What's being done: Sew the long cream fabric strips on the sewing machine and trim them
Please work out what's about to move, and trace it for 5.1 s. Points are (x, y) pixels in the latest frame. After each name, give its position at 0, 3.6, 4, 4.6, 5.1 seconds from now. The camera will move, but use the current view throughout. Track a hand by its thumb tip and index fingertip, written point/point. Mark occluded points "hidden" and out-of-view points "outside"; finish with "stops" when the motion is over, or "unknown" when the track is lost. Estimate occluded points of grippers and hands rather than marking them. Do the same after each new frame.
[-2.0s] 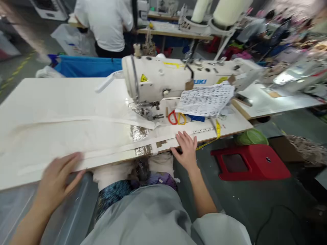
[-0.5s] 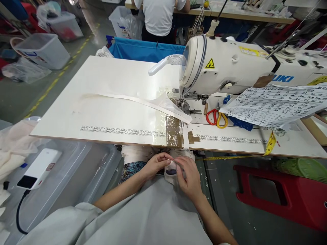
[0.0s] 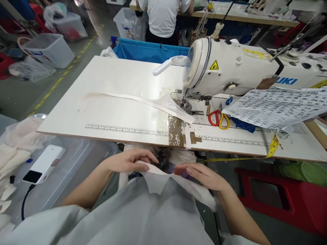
long cream fabric strip: (163, 177) (146, 134) (154, 132) (141, 97) (143, 101)
right hand: (186, 169)/(174, 169) (213, 143)/(212, 134) (204, 147)/(209, 136) (202, 114)/(197, 104) (183, 168)/(184, 169)

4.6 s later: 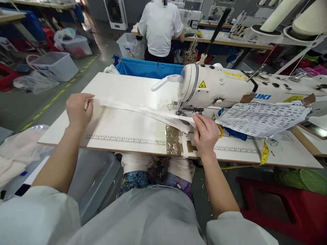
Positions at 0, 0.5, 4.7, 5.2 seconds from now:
long cream fabric strip: hidden hidden (151, 142) (158, 149)
left hand: (96, 99)/(92, 98) (160, 183)/(164, 182) unknown
right hand: (196, 125)/(191, 116) (182, 179)/(183, 179) (212, 152)/(212, 144) (208, 163)/(206, 159)

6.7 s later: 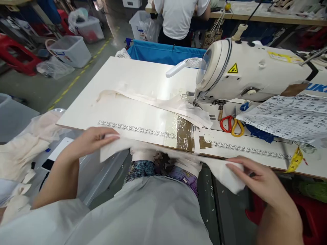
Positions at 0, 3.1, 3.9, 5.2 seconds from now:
long cream fabric strip: (166, 151) (158, 133) (153, 102) (153, 102)
right hand: (230, 165)/(225, 164) (219, 154)/(225, 144) (190, 169)/(191, 169) (166, 174)/(170, 177)

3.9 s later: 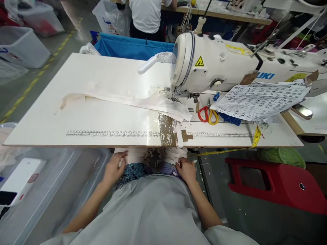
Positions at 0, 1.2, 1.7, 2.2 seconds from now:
left hand: (126, 160)/(128, 154) (97, 156)/(102, 152) (114, 158)/(116, 159) (167, 172)/(166, 176)
right hand: (178, 163)/(179, 163) (155, 174)/(160, 176) (178, 153)/(180, 151) (179, 164)/(183, 163)

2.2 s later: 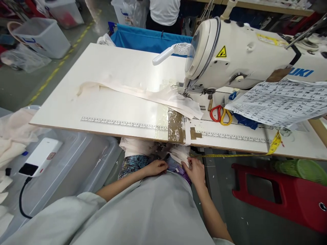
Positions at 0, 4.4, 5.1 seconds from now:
right hand: (184, 161)/(187, 160) (209, 142)/(210, 131) (217, 138)/(217, 130)

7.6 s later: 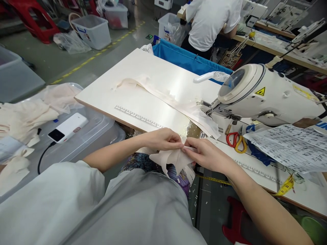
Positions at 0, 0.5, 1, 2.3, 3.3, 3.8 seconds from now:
long cream fabric strip: (174, 156) (171, 155) (182, 149) (183, 139) (183, 141) (183, 142)
left hand: (185, 149)/(172, 150) (183, 150)/(176, 152) (182, 141)/(174, 143) (182, 135)/(173, 134) (184, 137)/(174, 136) (184, 138)/(175, 139)
right hand: (182, 147)/(191, 153) (181, 148)/(191, 153) (197, 147)/(201, 151) (204, 134)/(205, 138) (206, 139)/(206, 144) (204, 140)/(203, 145)

